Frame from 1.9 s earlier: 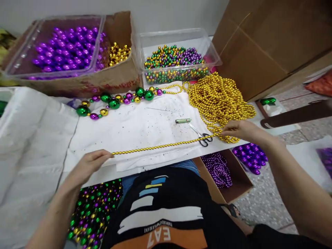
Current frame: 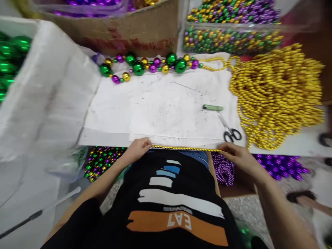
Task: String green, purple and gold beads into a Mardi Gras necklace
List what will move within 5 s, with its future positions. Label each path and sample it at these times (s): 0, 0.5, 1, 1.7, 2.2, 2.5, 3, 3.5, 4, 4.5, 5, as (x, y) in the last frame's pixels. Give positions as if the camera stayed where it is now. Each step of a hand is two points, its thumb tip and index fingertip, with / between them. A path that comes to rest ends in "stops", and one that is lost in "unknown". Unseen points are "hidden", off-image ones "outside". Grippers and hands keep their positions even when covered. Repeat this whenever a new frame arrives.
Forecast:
strand of small gold beads: (184, 149) (180, 146) (180, 146) (186, 120) (169, 116) (171, 115) (169, 115) (175, 116) (174, 116) stops
left hand: (149, 145)/(148, 148) (152, 144)/(148, 147) (153, 144)/(148, 147) (122, 118)/(120, 122) (134, 108)/(131, 112) (151, 91)/(145, 101) (158, 85)/(168, 102) (165, 98)/(164, 100) (164, 93)/(166, 90) (162, 94)/(165, 91) (165, 97)/(168, 94)
right hand: (216, 150)/(216, 150) (224, 150)/(221, 149) (226, 150)/(222, 150) (258, 107)/(258, 109) (236, 115)/(237, 117) (236, 112)/(237, 114) (181, 95)/(176, 89) (198, 92)/(194, 95) (208, 81)/(205, 86) (177, 81)/(178, 81) (180, 75)/(182, 79)

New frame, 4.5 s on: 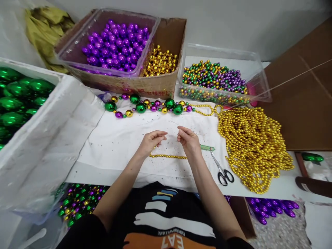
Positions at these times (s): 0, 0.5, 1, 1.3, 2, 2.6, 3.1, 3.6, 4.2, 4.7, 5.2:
strand of small gold beads: (170, 156) (171, 157) (174, 157) (176, 157) (181, 158) (174, 157) (175, 157) (175, 157) (174, 157) (171, 157) (175, 158)
left hand: (164, 137)/(167, 134) (167, 140)/(169, 137) (185, 144)/(181, 149) (177, 157)/(176, 156) (168, 146)/(173, 149) (172, 144)/(170, 144) (173, 146)/(173, 146) (175, 150)/(174, 149) (174, 150)/(172, 150) (172, 148)/(170, 149) (170, 150)/(170, 151)
right hand: (178, 130)/(179, 128) (181, 126)/(182, 127) (179, 153)/(172, 153) (174, 158)/(167, 159) (176, 158)/(168, 158) (174, 143)/(173, 145) (174, 143)/(173, 145) (173, 146)/(172, 147) (175, 144)/(171, 142) (175, 149)/(171, 150) (175, 149)/(172, 151)

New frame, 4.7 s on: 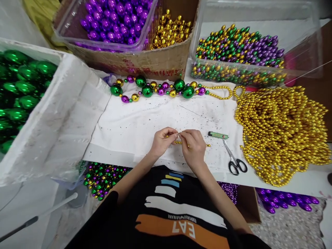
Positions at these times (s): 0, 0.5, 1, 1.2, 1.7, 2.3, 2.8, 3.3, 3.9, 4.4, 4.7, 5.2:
strand of small gold beads: (178, 142) (182, 143) (185, 145) (180, 143) (180, 143) (182, 143) (186, 143) (192, 143) (178, 129) (164, 126) (161, 129) (161, 129)
left hand: (179, 134)/(178, 134) (177, 135)/(177, 137) (178, 137)/(176, 138) (178, 136)/(175, 137) (179, 136)/(178, 137) (177, 136)/(174, 140) (175, 133)/(171, 136) (184, 124)/(184, 118) (179, 147)/(175, 152) (150, 138)/(149, 141) (183, 146)/(181, 150) (188, 207)/(183, 190)
right hand: (183, 135)/(178, 135) (183, 135)/(179, 137) (181, 136)/(178, 137) (180, 138)/(176, 138) (181, 136)/(180, 139) (191, 130)/(189, 131) (207, 119)/(207, 125) (219, 146)/(214, 147) (268, 142)/(262, 144) (313, 142)/(301, 144) (191, 148)/(185, 131) (185, 144)/(182, 147)

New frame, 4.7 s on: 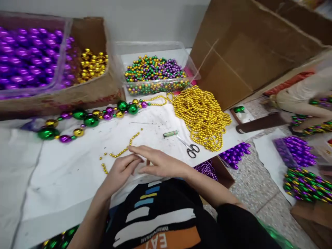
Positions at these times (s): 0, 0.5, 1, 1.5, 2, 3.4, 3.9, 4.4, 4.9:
black-handled scissors: (189, 147) (189, 147) (189, 147) (189, 147) (189, 147) (188, 166) (176, 165) (174, 161) (171, 161)
left hand: (139, 161)/(140, 165) (134, 217)/(135, 204) unknown
right hand: (144, 159)/(133, 147) (145, 157)/(144, 161) (128, 170)/(125, 173) (141, 158)/(140, 162) (166, 150)/(166, 152) (192, 172)/(190, 164) (186, 169)/(176, 164) (176, 166)/(172, 160) (175, 165)/(170, 160)

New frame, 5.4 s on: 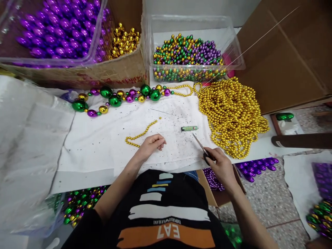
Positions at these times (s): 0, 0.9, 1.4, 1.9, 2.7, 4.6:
strand of small gold beads: (139, 136) (139, 136) (139, 136) (139, 136) (139, 136) (185, 136)
left hand: (166, 139)/(165, 144) (157, 130)/(157, 134) (150, 127)/(150, 130) (149, 128)/(150, 131) (157, 149)/(158, 154) (170, 135)/(172, 137)
right hand: (205, 155)/(203, 148) (173, 131)/(170, 133) (209, 144)/(213, 146) (252, 178)/(252, 177) (201, 127)/(200, 135) (232, 128)/(233, 129)

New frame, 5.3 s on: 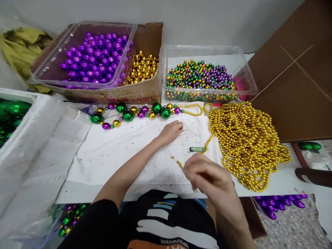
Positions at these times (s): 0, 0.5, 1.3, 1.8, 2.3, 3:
long thin beading needle: (184, 131) (166, 150) (163, 154) stops
left hand: (181, 130)/(182, 132) (165, 150)/(165, 149) (165, 157)/(167, 153) stops
right hand: (189, 178)/(187, 185) outside (168, 151)/(167, 153) (167, 152)/(166, 154) (167, 152)/(166, 152) (167, 154)/(166, 155)

